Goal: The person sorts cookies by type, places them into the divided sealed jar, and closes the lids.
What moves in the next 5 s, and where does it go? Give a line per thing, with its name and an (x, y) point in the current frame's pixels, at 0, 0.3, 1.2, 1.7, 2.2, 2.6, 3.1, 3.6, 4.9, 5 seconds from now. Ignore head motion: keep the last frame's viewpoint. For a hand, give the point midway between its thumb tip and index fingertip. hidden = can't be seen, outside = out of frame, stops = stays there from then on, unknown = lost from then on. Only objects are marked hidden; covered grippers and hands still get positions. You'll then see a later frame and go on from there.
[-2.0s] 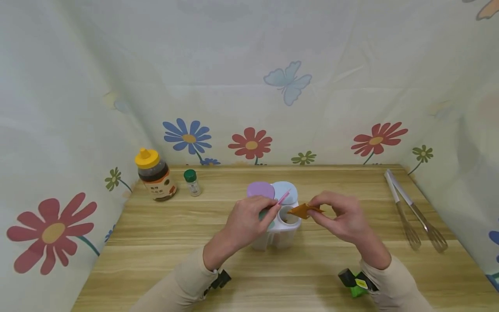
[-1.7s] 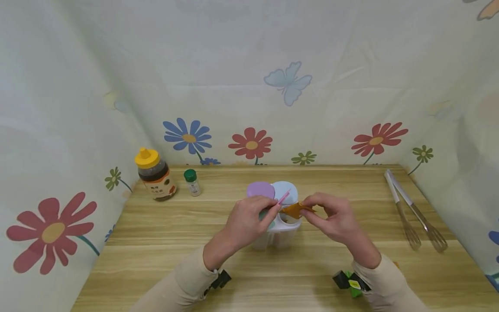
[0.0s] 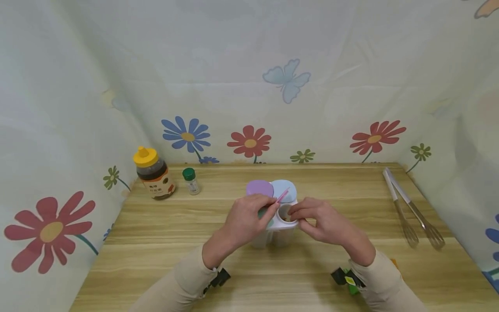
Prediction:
orange cookie packet: (384, 266) (384, 266) (384, 266) (384, 266) (384, 266) (384, 266) (384, 266) (384, 266) (378, 253) (377, 251)
right hand: (289, 219) (291, 217) (319, 210) (334, 214) (346, 220) (350, 229) (357, 238) (363, 250) stops

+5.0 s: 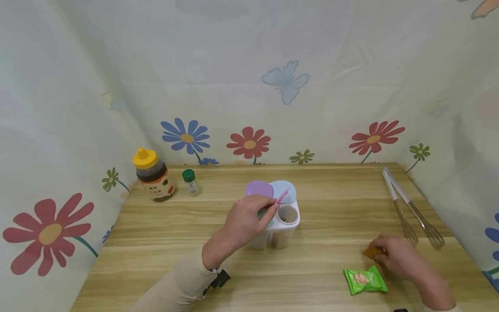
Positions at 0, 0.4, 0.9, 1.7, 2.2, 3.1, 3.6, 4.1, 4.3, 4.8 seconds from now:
orange cookie packet: (374, 251) (376, 245) (375, 239) (365, 229) (359, 223) (344, 212) (335, 208) (327, 205) (322, 204) (314, 205)
right hand: (364, 252) (364, 244) (365, 238) (359, 228) (354, 219) (341, 210) (334, 207) (325, 205) (322, 204) (315, 204)

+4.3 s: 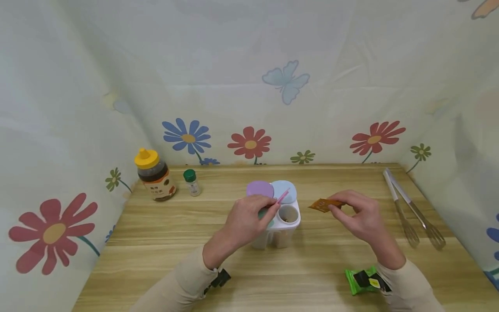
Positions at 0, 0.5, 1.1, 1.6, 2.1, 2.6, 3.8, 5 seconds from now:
orange cookie packet: (324, 205) (317, 205) (311, 206) (303, 207) (298, 208) (292, 211) (289, 216) hidden
right hand: (323, 205) (317, 204) (311, 205) (303, 205) (297, 207) (293, 209) (287, 214) (291, 218)

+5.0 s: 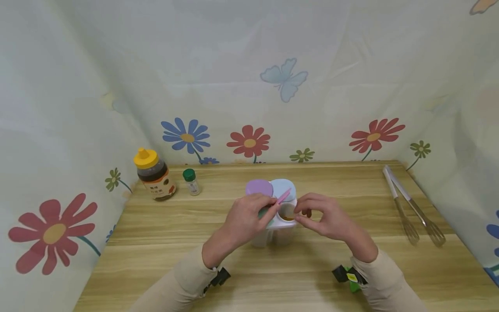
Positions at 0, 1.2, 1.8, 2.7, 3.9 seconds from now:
pink flip lid: (283, 197) (289, 211) (292, 212) (290, 212) (287, 212)
left hand: (274, 205) (281, 215) (283, 217) (278, 219) unknown
right hand: (290, 216) (295, 207) (294, 207) (292, 206) (282, 204)

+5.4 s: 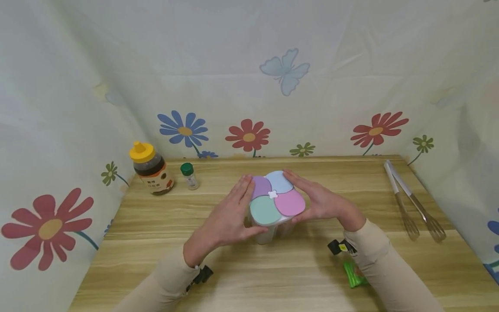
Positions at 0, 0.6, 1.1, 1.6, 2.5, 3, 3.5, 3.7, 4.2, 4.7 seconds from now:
pink flip lid: (289, 204) (290, 202) (290, 202) (287, 202) (286, 201) (287, 197) (286, 196) stops
left hand: (256, 204) (257, 204) (253, 203) (255, 196) (257, 197) (257, 197) (257, 198) (256, 199) (254, 199) (256, 194)

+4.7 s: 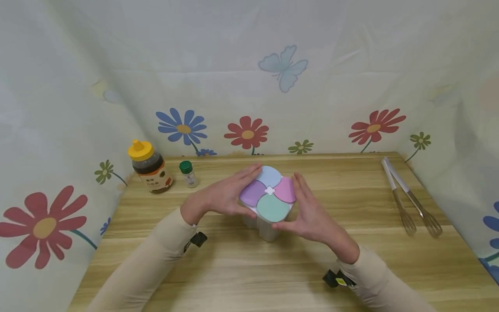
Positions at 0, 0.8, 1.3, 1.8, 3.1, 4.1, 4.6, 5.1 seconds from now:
right hand: (276, 198) (276, 198) (278, 196) (279, 194) (290, 196) (310, 214) (322, 228) (334, 248)

